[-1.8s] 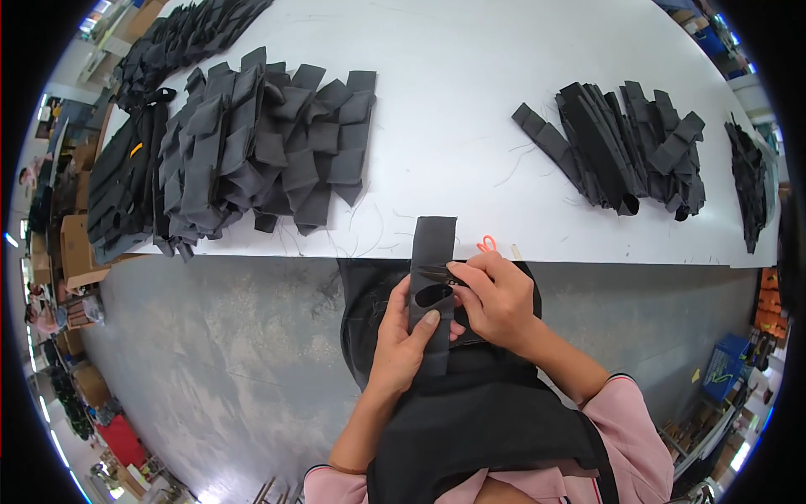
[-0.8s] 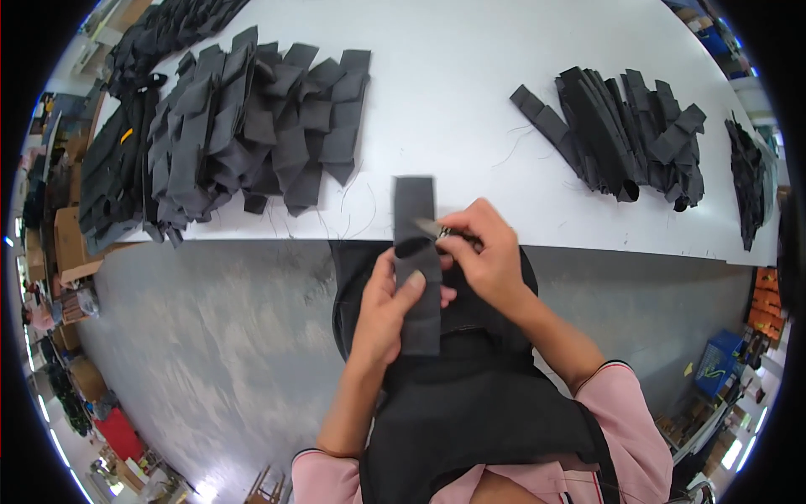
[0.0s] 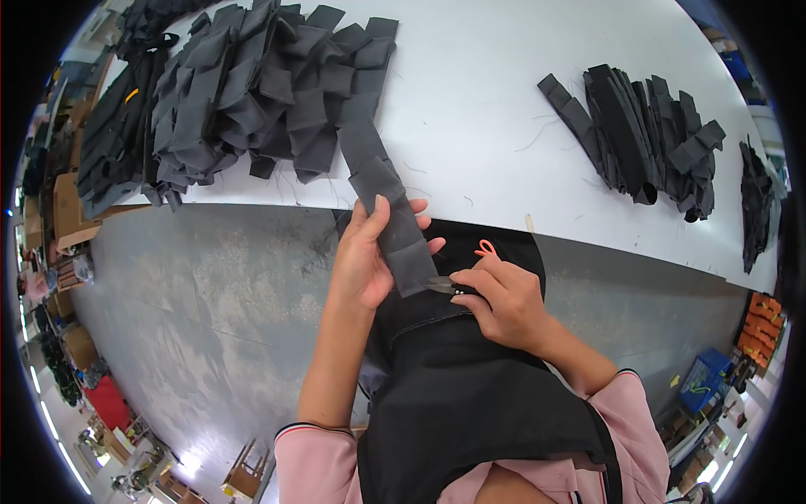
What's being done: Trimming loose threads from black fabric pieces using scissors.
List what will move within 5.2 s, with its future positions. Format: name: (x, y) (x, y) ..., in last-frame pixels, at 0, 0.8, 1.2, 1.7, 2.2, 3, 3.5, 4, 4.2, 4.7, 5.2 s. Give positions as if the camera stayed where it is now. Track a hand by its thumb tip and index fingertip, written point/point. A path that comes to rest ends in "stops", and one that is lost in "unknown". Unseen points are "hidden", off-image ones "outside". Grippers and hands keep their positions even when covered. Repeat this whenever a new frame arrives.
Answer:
dark grey looped fabric strap: (387, 208) (390, 206) (399, 203) (398, 202) (383, 205) (386, 200) (390, 206) (393, 213) (395, 213) (414, 213) (417, 216)
thread snips with orange cord: (456, 287) (466, 288) (437, 290) (448, 291) (472, 279) (482, 282) (435, 317) (477, 265) (468, 277) (467, 278) (472, 282)
left hand: (377, 196)/(393, 190) (381, 191)/(397, 191) (388, 187)/(403, 187) (389, 187)/(404, 187) (362, 189)/(391, 184) (376, 196)/(392, 183) (387, 189)/(398, 185) (386, 193)/(399, 191) (391, 197)/(402, 192) (413, 202)/(420, 195) (416, 204)/(423, 198)
right hand: (460, 297)/(460, 278) (467, 298)/(468, 282) (445, 300)/(441, 281) (453, 298)/(448, 281) (472, 290)/(473, 269) (467, 295)/(470, 266) (443, 304)/(432, 297) (475, 275)/(482, 249) (471, 285)/(471, 260) (475, 288)/(470, 269) (479, 295)/(474, 272)

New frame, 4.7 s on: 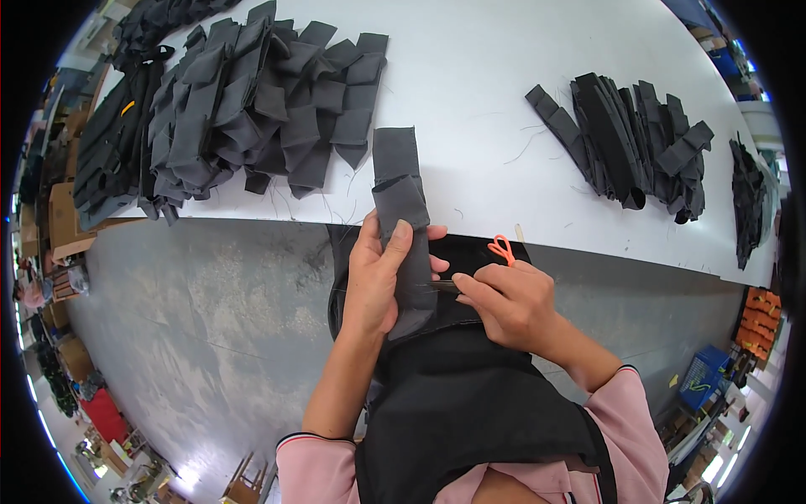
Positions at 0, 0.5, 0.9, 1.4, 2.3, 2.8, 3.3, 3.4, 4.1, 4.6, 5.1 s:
dark grey looped fabric strap: (405, 227) (408, 230) (415, 231) (416, 234) (414, 234) (411, 234) (430, 257) (433, 261) (417, 273) stops
thread snips with orange cord: (458, 289) (463, 293) (459, 295) (462, 301) (444, 300) (455, 295) (457, 255) (481, 242) (483, 237) (467, 277) (468, 277)
left hand: (405, 216)/(411, 209) (408, 219)/(414, 212) (417, 223)/(420, 212) (418, 228)/(420, 214) (410, 227)/(419, 215) (399, 221)/(417, 219) (432, 291)/(410, 227) (433, 283)/(411, 236) (428, 280)/(414, 260) (428, 286)/(423, 263) (435, 301)/(425, 275)
right hand: (467, 298)/(462, 280) (471, 305)/(465, 282) (466, 304)/(464, 284) (474, 309)/(465, 289) (453, 311)/(448, 294) (458, 304)/(462, 285) (448, 252)/(440, 220) (452, 233)/(454, 218) (466, 244)/(466, 228) (467, 287)/(468, 265) (469, 286)/(473, 266)

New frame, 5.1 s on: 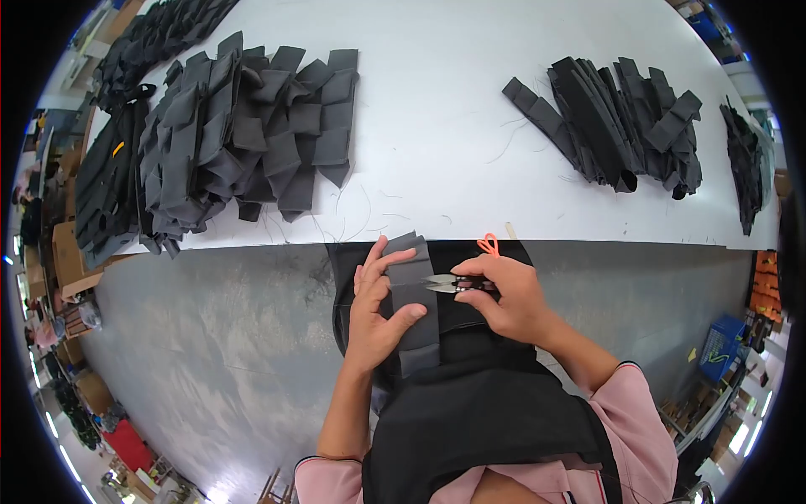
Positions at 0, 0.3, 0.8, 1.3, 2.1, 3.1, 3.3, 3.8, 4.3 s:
dark grey looped fabric strap: (412, 287) (420, 286) (413, 280) (407, 264) (394, 256) (404, 257) stops
thread snips with orange cord: (460, 282) (443, 286) (450, 275) (456, 320) (455, 262) (447, 260) (437, 263) (447, 265) (446, 287)
left hand: (429, 309)/(418, 283) (441, 321)/(425, 289) (421, 283)/(406, 285) (363, 232)/(391, 237) (404, 268)/(396, 261) (412, 267)/(408, 260) (417, 271)/(413, 262) (419, 271)/(415, 266) (407, 255)/(409, 268)
right hand: (462, 291)/(463, 271) (450, 294)/(448, 275) (447, 289)/(450, 273) (449, 310)/(429, 301) (454, 270)/(455, 247) (449, 268)/(450, 246) (446, 274)/(440, 250) (448, 272)/(445, 253) (431, 281)/(428, 261)

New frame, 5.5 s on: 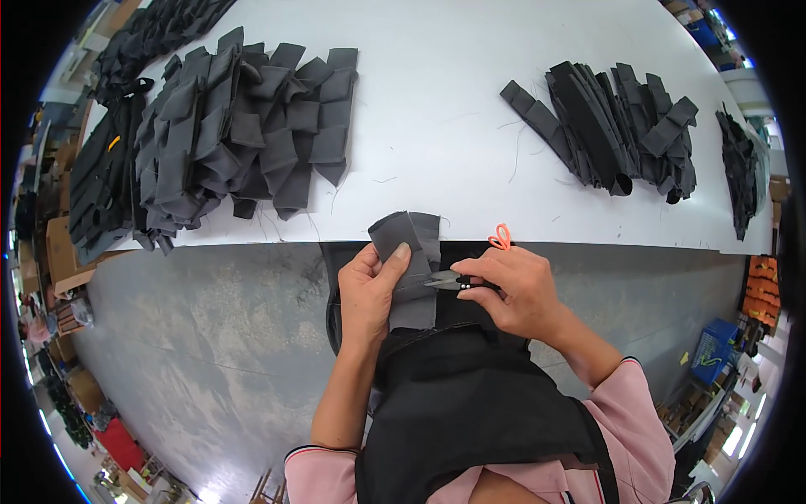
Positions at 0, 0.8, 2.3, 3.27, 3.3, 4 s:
thread snips with orange cord: (461, 281) (464, 281) (455, 294) stops
right hand: (464, 291)/(463, 269) (471, 293)/(465, 271) (464, 300)/(459, 283) (463, 308)/(468, 290) (462, 308)/(466, 291) (455, 310)/(461, 292)

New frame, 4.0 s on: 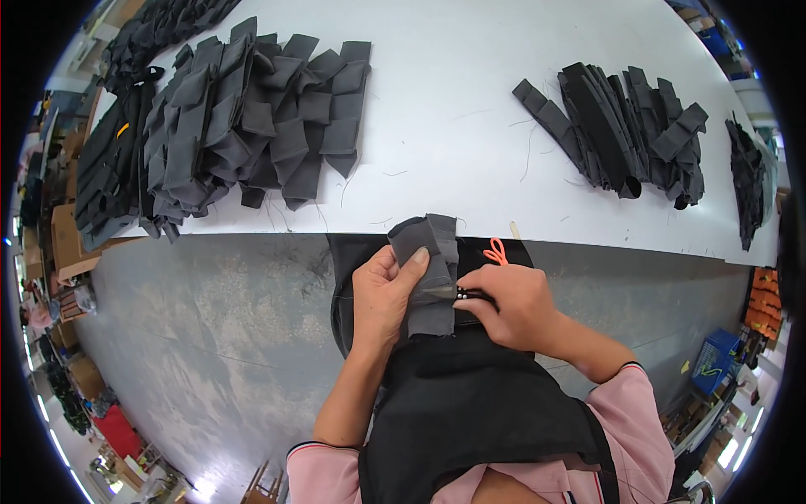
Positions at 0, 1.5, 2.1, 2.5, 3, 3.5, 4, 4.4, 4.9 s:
dark grey looped fabric strap: (429, 271) (432, 219) (445, 218) (439, 223) (418, 168) (148, 139) (156, 136) stops
thread snips with orange cord: (460, 294) (499, 256) (498, 233) (466, 235) (502, 209) (560, 146) (538, 141) (479, 199) (459, 190)
dark grey looped fabric strap: (552, 120) (552, 120) (552, 120) (552, 120) (552, 120) (552, 117) (522, 120) (437, 152) (431, 170)
left hand: (424, 250)/(426, 241) (413, 255)/(407, 245) (406, 244)/(392, 238) (418, 244)/(404, 213) (378, 204)/(381, 191) (145, 207)/(156, 181) (426, 183)/(425, 130) (469, 208)/(420, 148) (437, 210)/(425, 172)
right hand: (462, 306)/(468, 288) (477, 255)/(465, 253) (470, 233)/(476, 236) (442, 241)/(449, 228) (485, 209)/(480, 220) (543, 153)/(557, 128) (506, 146)/(531, 128) (466, 189)/(451, 178) (433, 196)/(442, 176)

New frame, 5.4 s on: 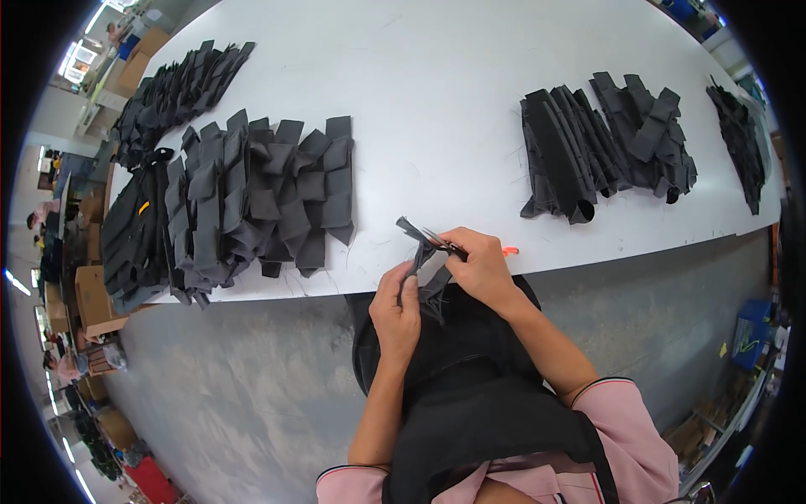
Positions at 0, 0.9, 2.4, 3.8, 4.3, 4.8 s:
thread snips with orange cord: (453, 249) (440, 302) (426, 325) (452, 310) (453, 307) (482, 299)
dark grey looped fabric strap: (427, 262) (417, 319) (409, 343) (422, 339) (424, 339) (435, 278)
left hand: (408, 277)/(406, 264) (388, 278)/(412, 299) (405, 293)/(421, 315) (415, 295)/(415, 321) (420, 298)/(416, 322) (431, 300)/(416, 272)
right hand: (453, 255)/(438, 236) (446, 308)/(434, 290) (455, 316)/(436, 319) (466, 314)/(450, 302) (466, 307)/(452, 299) (466, 302)/(459, 295)

